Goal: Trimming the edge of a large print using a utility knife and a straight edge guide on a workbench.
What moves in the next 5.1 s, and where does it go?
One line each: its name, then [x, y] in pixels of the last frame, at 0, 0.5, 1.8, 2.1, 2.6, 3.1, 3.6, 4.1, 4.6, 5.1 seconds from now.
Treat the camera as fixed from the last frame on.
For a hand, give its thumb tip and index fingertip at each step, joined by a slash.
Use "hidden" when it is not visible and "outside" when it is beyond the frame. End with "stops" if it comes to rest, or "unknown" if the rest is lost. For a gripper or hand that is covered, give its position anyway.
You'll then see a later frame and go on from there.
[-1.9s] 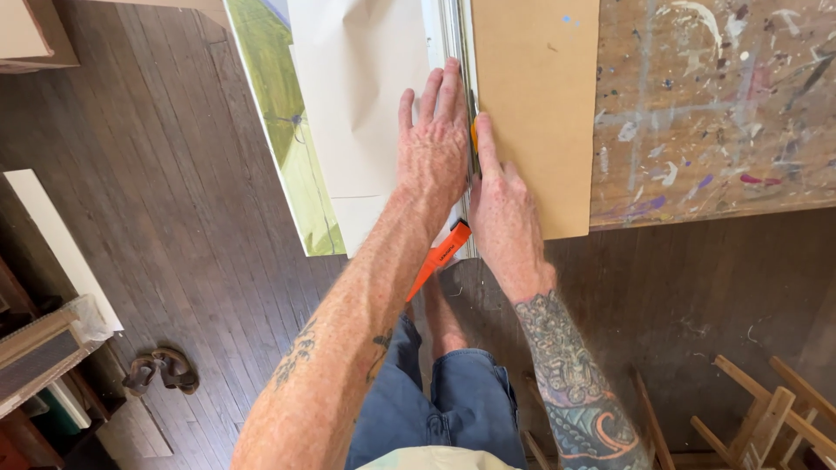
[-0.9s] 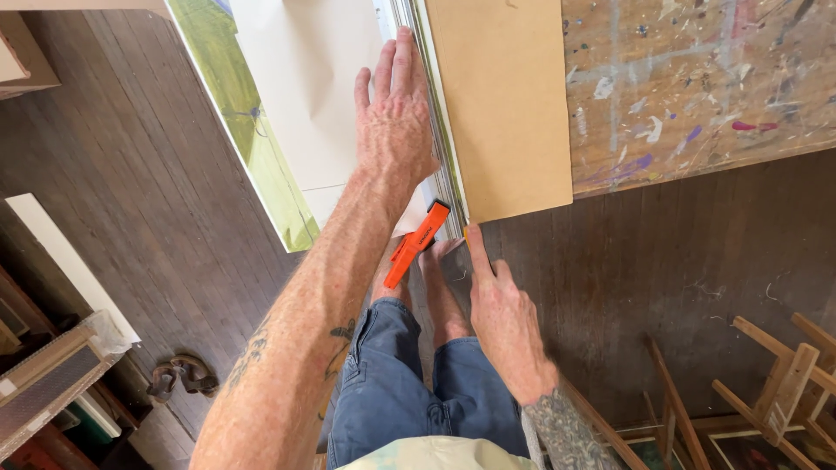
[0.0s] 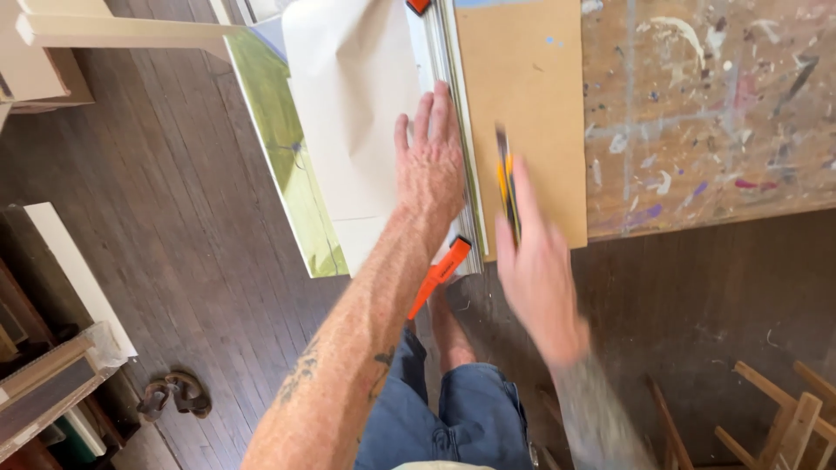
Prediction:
yellow and black utility knife: [507, 184] [447, 15] [454, 91] [463, 135] [473, 202] [486, 266] [490, 289] [496, 296] [455, 19] [444, 16]
left hand: [446, 184]/[449, 101] [452, 158]/[457, 98] [454, 148]/[453, 99] [448, 154]/[451, 97] [449, 173]/[446, 96] [433, 179]/[444, 95] [432, 181]/[445, 94] [424, 176]/[444, 95] [450, 155]/[453, 93] [453, 145]/[455, 91]
right hand: [498, 222]/[515, 160] [450, 57]/outside [461, 132]/[460, 66] [469, 176]/[472, 114] [482, 245]/[481, 184] [492, 308]/[490, 254] [495, 330]/[492, 278] [494, 332]/[503, 276] [457, 62]/outside [452, 60]/outside

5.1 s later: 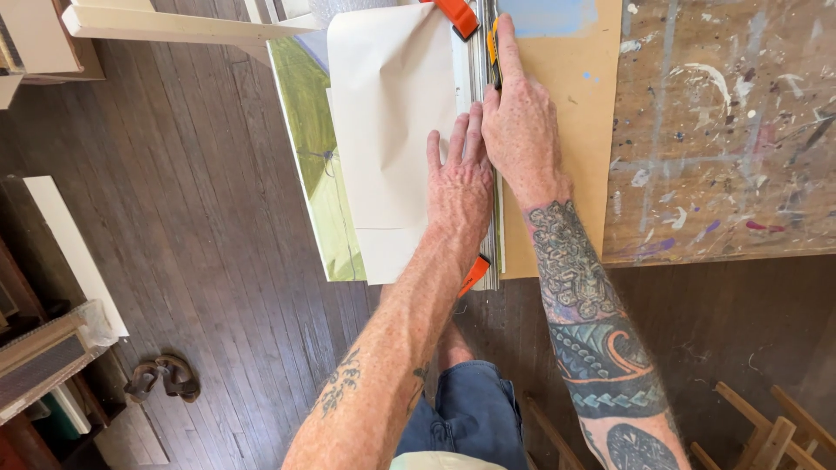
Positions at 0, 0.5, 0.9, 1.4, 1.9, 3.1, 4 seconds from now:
yellow and black utility knife: [492, 48] [491, 54] [498, 121] [504, 213] [507, 294] [499, 44] [497, 93]
left hand: [481, 166]/[489, 115] [482, 169]/[492, 112] [478, 166]/[484, 114] [465, 189]/[483, 114] [461, 207]/[480, 114] [476, 172]/[489, 113] [480, 169]/[491, 117]
right hand: [496, 91]/[506, 15] [493, 100]/[502, 26] [502, 160]/[506, 98] [510, 253]/[514, 194] [507, 334]/[513, 282] [498, 84]/[515, 8] [499, 132]/[506, 66]

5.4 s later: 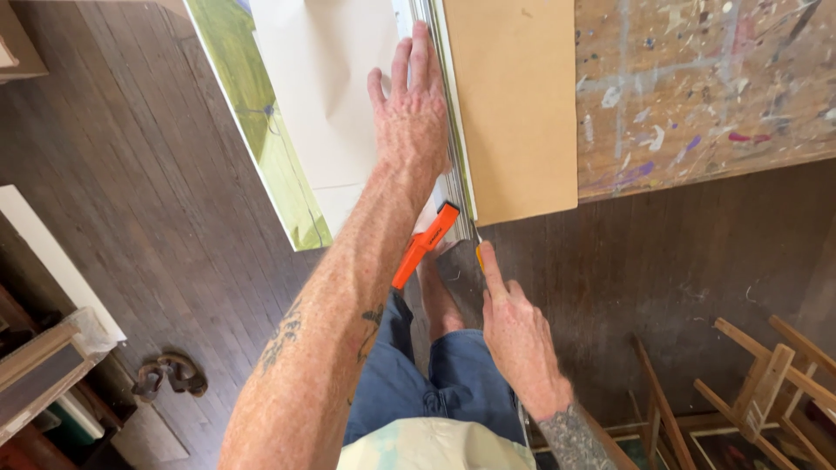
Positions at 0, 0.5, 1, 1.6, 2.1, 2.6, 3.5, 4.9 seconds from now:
yellow and black utility knife: [481, 258] [492, 142] outside outside [446, 66] [466, 175] [500, 270] outside
left hand: [441, 170]/[430, 42] [424, 150]/[436, 44] [438, 123]/[443, 40] [428, 116]/[443, 30] [430, 113]/[435, 37] [436, 168]/[433, 40] [448, 177]/[431, 35] [430, 134]/[444, 39]
right hand: [487, 300]/[487, 246] [489, 183]/[502, 114] [435, 0]/outside [435, 11]/outside [453, 113]/[457, 38] [476, 219]/[477, 154] [500, 306]/[503, 249] [438, 35]/outside

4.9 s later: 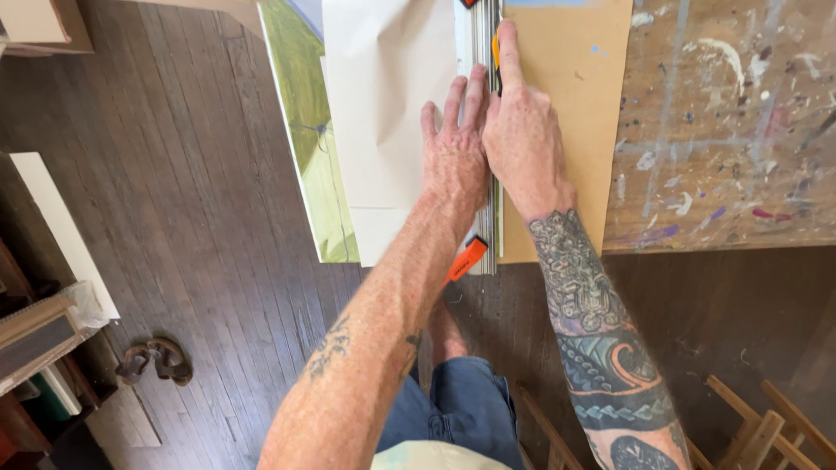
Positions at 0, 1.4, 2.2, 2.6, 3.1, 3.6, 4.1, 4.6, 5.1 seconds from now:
yellow and black utility knife: [496, 55] [503, 293] [511, 23] [494, 13] [494, 43] [497, 133] [504, 223] [506, 294] [506, 299]
left hand: [466, 172]/[493, 89] [477, 212]/[480, 81] [464, 199]/[488, 82] [468, 180]/[490, 80] [462, 184]/[493, 80] [463, 187]/[482, 81] [483, 210]/[486, 81] stops
right hand: [494, 91]/[509, 19] [508, 337]/[510, 283] [509, 65]/outside [495, 55]/outside [495, 79]/[505, 12] [503, 176]/[513, 109] [508, 269]/[514, 209] [506, 335]/[512, 281] [507, 344]/[515, 290]

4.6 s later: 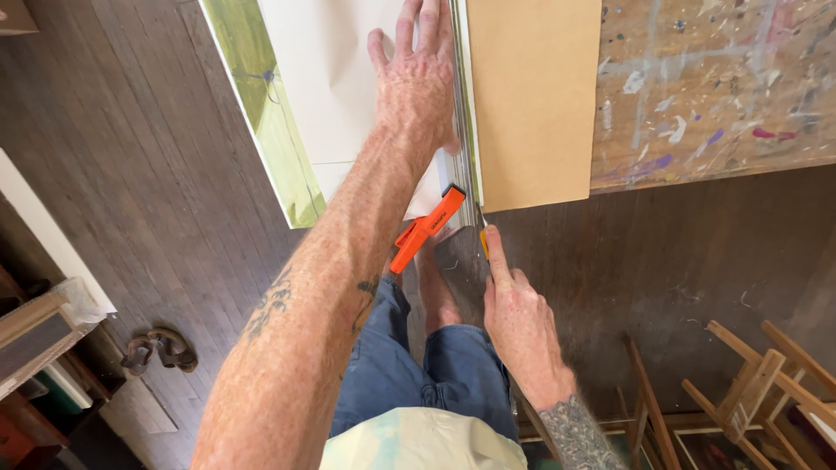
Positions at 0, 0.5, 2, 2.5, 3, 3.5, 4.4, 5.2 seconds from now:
yellow and black utility knife: [485, 244] [484, 249] outside [463, 64] [480, 194] [488, 244] outside outside
left hand: [452, 155]/outside [448, 154]/outside [429, 112]/outside [434, 132]/outside [451, 155]/outside [452, 157]/outside [441, 144]/outside [427, 88]/outside
right hand: [487, 287]/[490, 229] [488, 296]/[493, 238] outside [470, 117]/[478, 33] [485, 241]/[489, 177] [490, 289]/[493, 230] outside outside

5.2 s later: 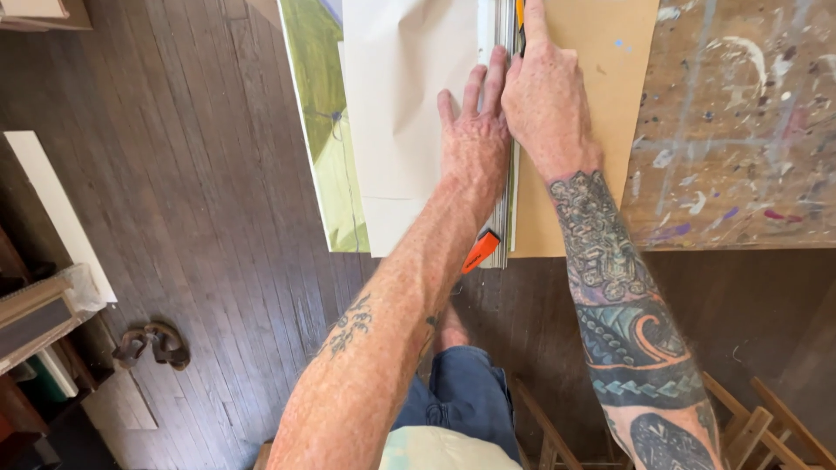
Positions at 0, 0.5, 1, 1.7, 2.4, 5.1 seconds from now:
yellow and black utility knife: [520, 17] [519, 137] [518, 240] [518, 298] [544, 21] [508, 299]
left hand: [477, 148]/[517, 67] [479, 179]/[503, 73] [495, 209]/[505, 76] [493, 208]/[501, 72] [486, 205]/[511, 65] unknown
right hand: [521, 63]/outside [521, 182]/[536, 114] [522, 280]/[530, 220] [519, 341]/[523, 287] [539, 63]/outside [522, 350]/[517, 296]

